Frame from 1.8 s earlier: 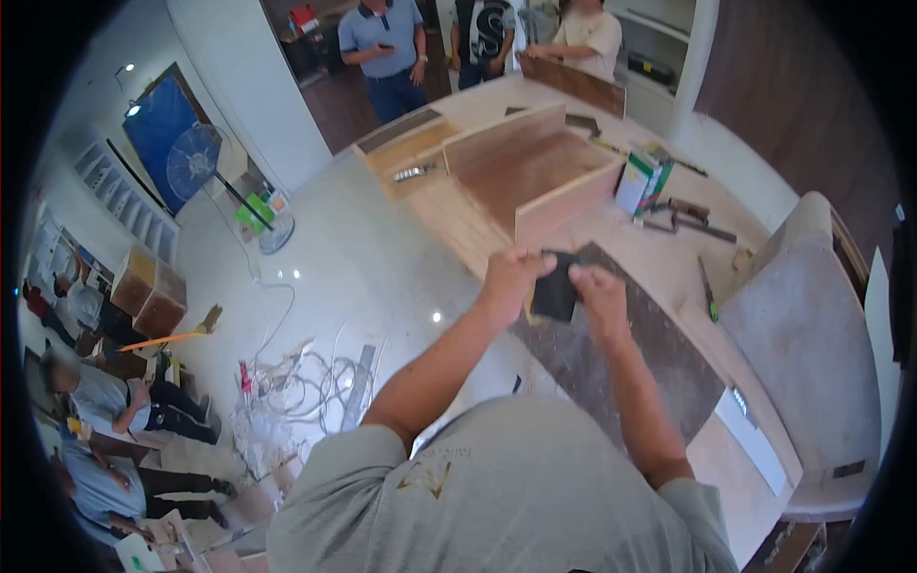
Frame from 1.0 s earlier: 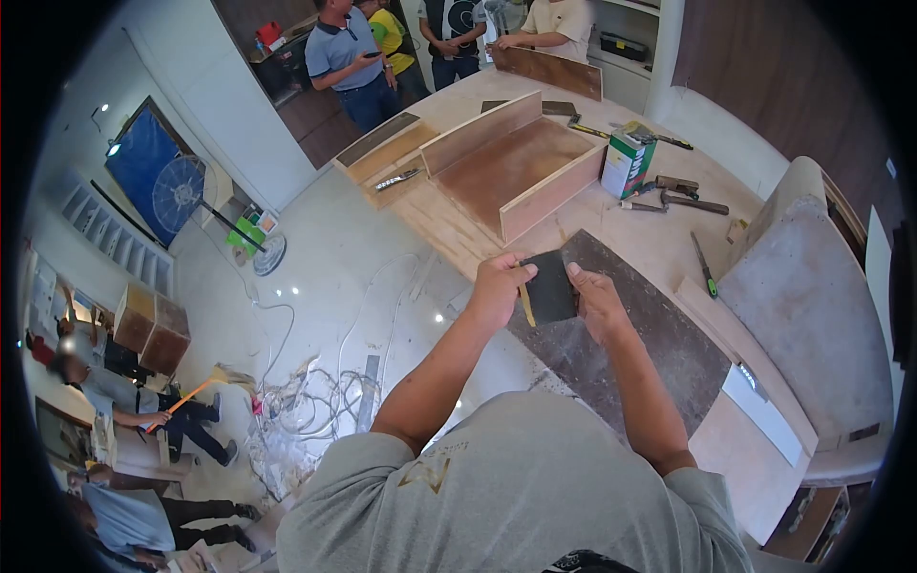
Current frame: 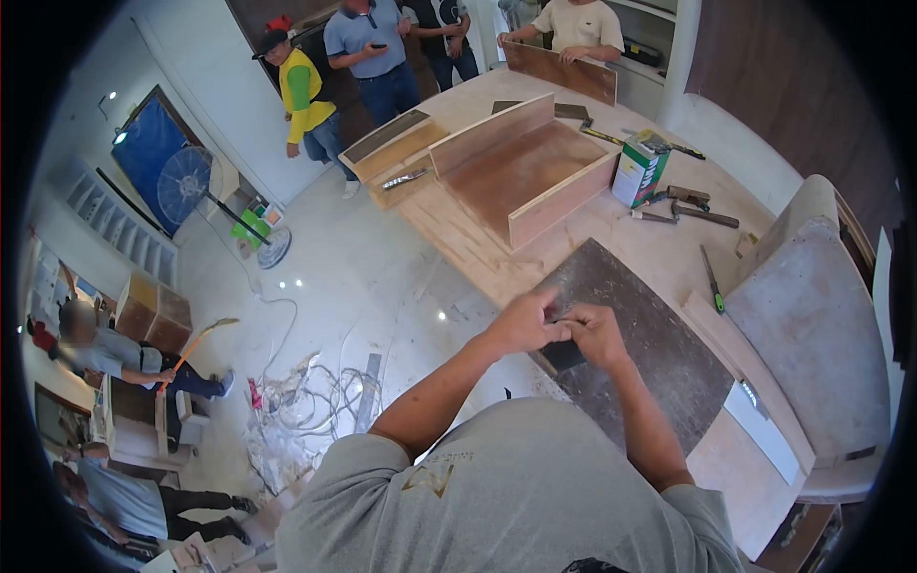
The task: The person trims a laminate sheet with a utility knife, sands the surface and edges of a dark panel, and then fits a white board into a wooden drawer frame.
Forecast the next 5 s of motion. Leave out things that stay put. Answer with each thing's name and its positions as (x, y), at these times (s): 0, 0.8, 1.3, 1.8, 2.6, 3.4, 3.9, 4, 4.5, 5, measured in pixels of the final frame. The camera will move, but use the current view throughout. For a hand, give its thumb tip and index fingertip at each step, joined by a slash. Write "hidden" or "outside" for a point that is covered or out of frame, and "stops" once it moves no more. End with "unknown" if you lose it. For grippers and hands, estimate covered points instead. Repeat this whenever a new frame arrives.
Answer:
folded black sandpaper with yellow backing: (563, 348) (569, 360) (564, 362) (574, 375) hidden (542, 324) (558, 335) hidden hidden hidden
large dark scuffed panel: (633, 348) (633, 348) (633, 348) (633, 348) (619, 351) (616, 332) hidden hidden hidden (611, 327)
left hand: (562, 321)/(562, 296) (565, 352)/(573, 346) (559, 354)/(566, 354) (573, 359)/(580, 364) (560, 347)/(556, 324) (563, 335)/(560, 315) (560, 345)/(557, 323) (535, 312)/(532, 297) (527, 307)/(523, 284) (549, 394)/(553, 368)
right hand: (563, 325)/(563, 326) (583, 341)/(586, 346) (586, 346)/(586, 356) (591, 359)/(593, 367) (597, 362)/(612, 334) (597, 344)/(614, 317) unknown

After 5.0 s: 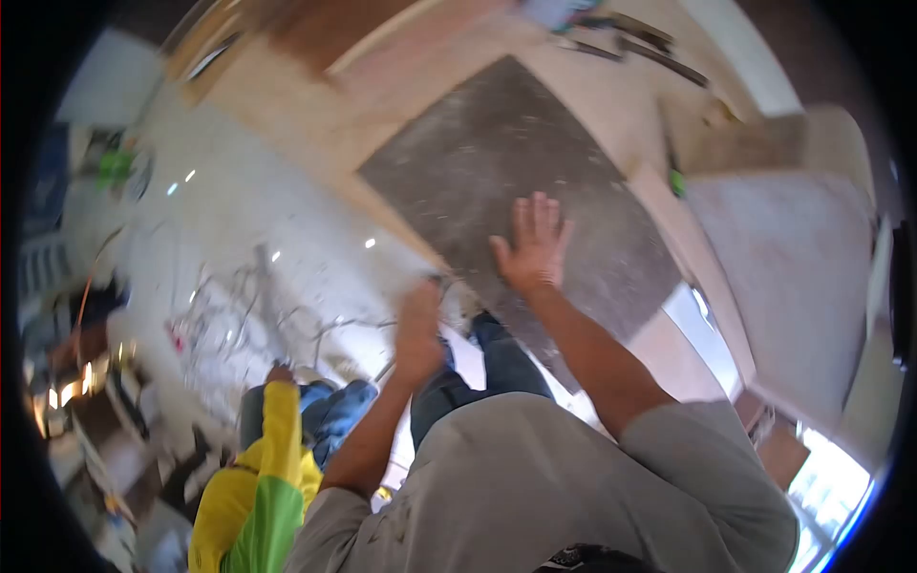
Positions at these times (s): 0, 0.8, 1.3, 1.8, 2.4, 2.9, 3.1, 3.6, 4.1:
folded black sandpaper with yellow backing: hidden (362, 173) (346, 162) (383, 204) (432, 259) (409, 207) (505, 307) (442, 212) (555, 378)
large dark scuffed panel: (519, 212) (521, 214) (513, 216) (514, 223) (540, 236) (552, 248) (560, 248) (562, 253) (558, 258)
left hand: (436, 320)/(434, 288) (381, 191)/(370, 165) (366, 184)/(356, 158) (459, 314)/(456, 282) (447, 275)/(428, 254) (433, 225)/(420, 201) (518, 336)/(518, 309) (461, 228)/(450, 207) (544, 402)/(556, 384)
right hand: (498, 238)/(525, 200) (504, 233)/(523, 198) (507, 231)/(522, 198) (504, 228)/(518, 194) (546, 355)/(549, 316) (573, 329)/(579, 296) (583, 321)/(588, 292) (602, 303)/(616, 277) (602, 300)/(613, 275)

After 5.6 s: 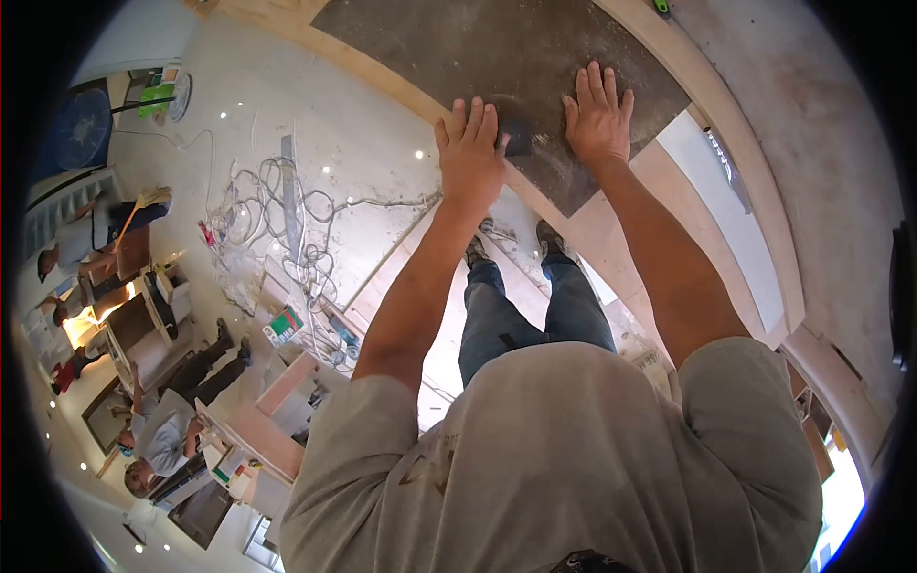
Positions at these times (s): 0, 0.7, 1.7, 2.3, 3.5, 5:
folded black sandpaper with yellow backing: (510, 132) (563, 168) (526, 119) (525, 169) (559, 123) (606, 46)
large dark scuffed panel: (516, 57) (500, 17) (489, 7) (485, 4) (489, 10) (490, 17)
left hand: (504, 145)/(498, 110) (543, 142)/(554, 136) (475, 60)/(439, 36) stops
right hand: (569, 99)/(584, 70) (601, 115)/(556, 118) (528, 166)/(511, 122) (536, 199)/(518, 161) (553, 153)/(542, 113) (605, 81)/(599, 44)

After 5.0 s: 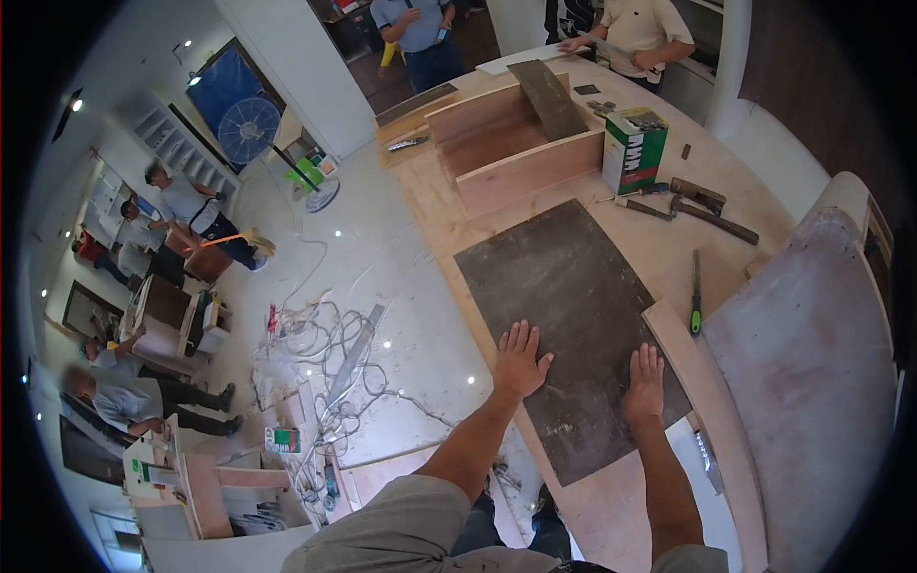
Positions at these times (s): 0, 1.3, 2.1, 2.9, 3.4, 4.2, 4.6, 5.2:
folded black sandpaper with yellow backing: (640, 364) hidden hidden (567, 413) (456, 303) (509, 317) (507, 288) (504, 249)
large dark scuffed panel: (570, 329) (577, 333) (566, 339) (552, 351) (554, 337) (565, 313) stops
right hand: (630, 391)/(637, 361) (622, 437)/(633, 400) (601, 421)/(613, 385) (579, 403)/(563, 405) (568, 383)/(602, 378) (581, 347)/(617, 343) stops

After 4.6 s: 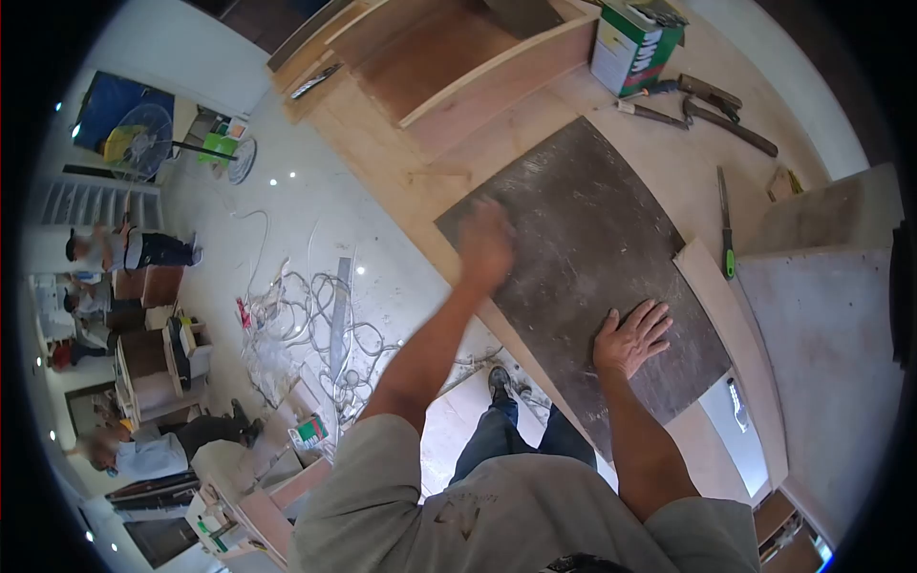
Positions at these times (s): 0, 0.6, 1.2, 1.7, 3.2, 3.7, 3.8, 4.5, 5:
folded black sandpaper with yellow backing: (510, 255) (490, 199) (562, 279) (527, 287) (662, 246) (646, 205) (644, 208) (648, 208) (635, 198)
large dark scuffed panel: (580, 279) (585, 278) (581, 278) (579, 277) (588, 286) (585, 293) (583, 298) (579, 285) (579, 285)
green-handled file: (726, 226) (726, 226) (726, 226) (726, 226) (726, 226) (726, 226) (726, 226) (726, 226) (698, 237)
long light plywood strip: (745, 351) (745, 351) (745, 351) (745, 351) (745, 351) (745, 351) (745, 351) (780, 373) (775, 328)
left hand: (503, 228)/(501, 208) (507, 227)/(509, 199) (549, 306)/(560, 281) (504, 318)/(521, 299) (638, 258)/(656, 249) (628, 228)/(646, 211) (627, 226)/(645, 209) (637, 225)/(651, 200) (629, 233)/(645, 202)

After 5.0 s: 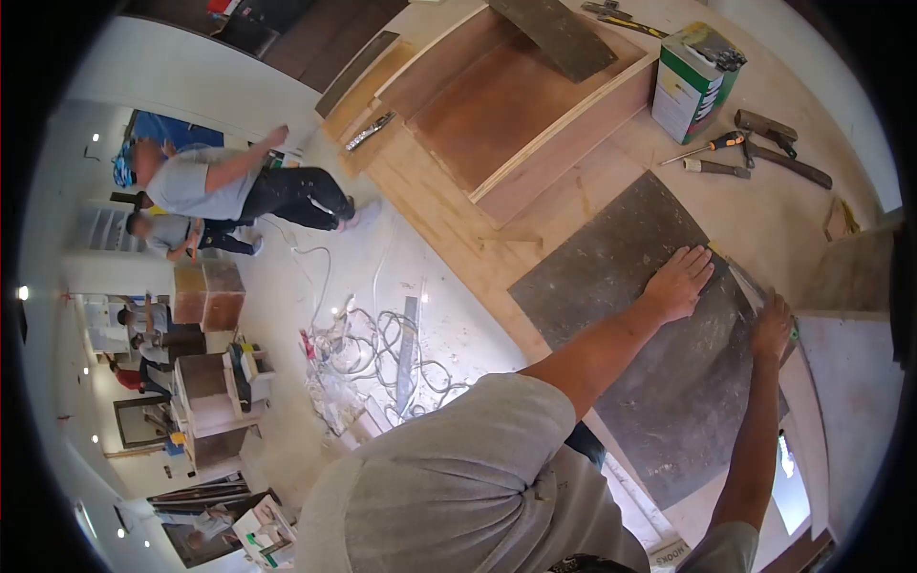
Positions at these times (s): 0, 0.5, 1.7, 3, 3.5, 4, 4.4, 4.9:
folded black sandpaper with yellow backing: (702, 261) (710, 260) (718, 279) (686, 343) (608, 353) (572, 314) stops
green-handled file: (759, 291) (790, 267) stops
left hand: (696, 297)/(712, 265) (695, 298)/(714, 265) (696, 300)/(714, 286) (663, 362)/(680, 352) (577, 366)/(603, 347) (553, 341)/(568, 314) stops
right hand: (765, 311)/(772, 289) (793, 264)/(797, 266) (713, 341)/(744, 327) unknown

